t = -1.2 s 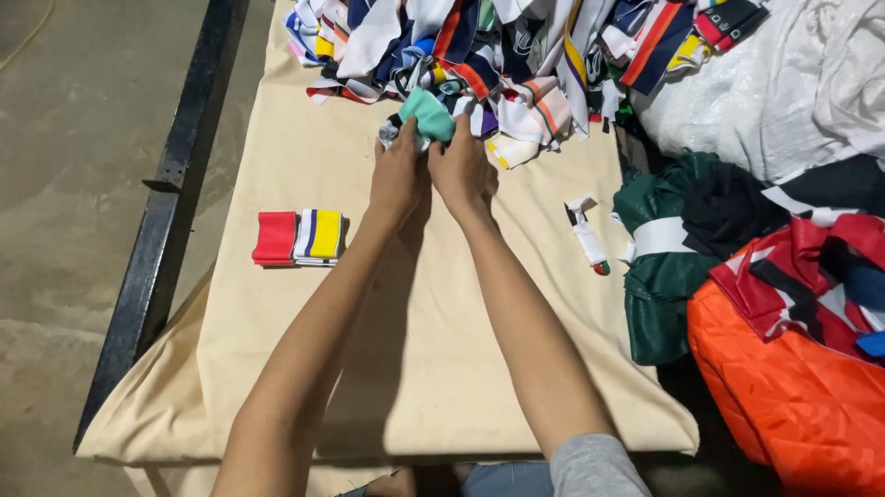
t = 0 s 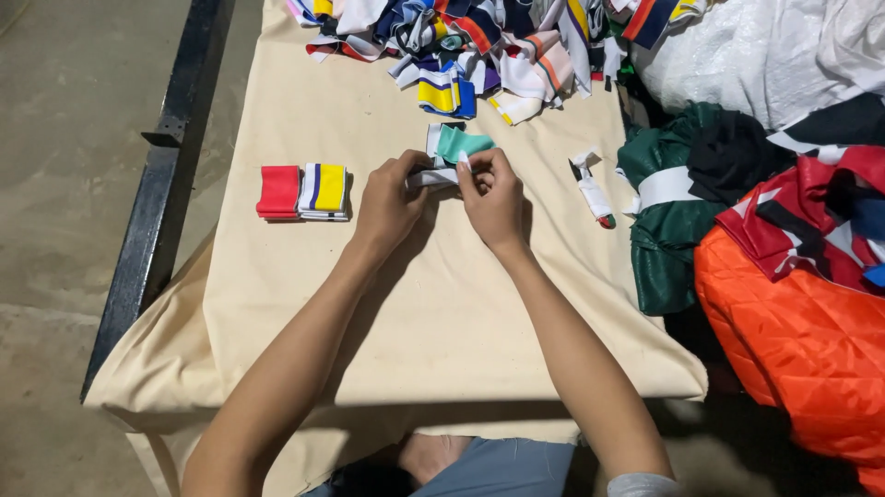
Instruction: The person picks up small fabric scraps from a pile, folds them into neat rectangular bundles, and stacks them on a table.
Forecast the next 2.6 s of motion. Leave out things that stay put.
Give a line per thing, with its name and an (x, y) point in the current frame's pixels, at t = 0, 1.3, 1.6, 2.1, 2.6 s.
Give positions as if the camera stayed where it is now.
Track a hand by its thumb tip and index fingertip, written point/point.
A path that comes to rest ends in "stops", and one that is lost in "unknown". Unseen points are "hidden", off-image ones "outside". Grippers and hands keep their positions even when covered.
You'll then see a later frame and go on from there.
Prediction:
black and white fabric scrap: (436, 175) (451, 200) (442, 189) (427, 181) (437, 176)
left hand: (424, 189)/(431, 161) (426, 182)/(453, 156) (420, 169)/(443, 147) (404, 154)/(427, 146) (409, 158)/(422, 179)
right hand: (463, 166)/(470, 165) (458, 167)/(450, 173) (461, 166)/(446, 163) (440, 192)/(439, 181) (460, 171)/(458, 176)

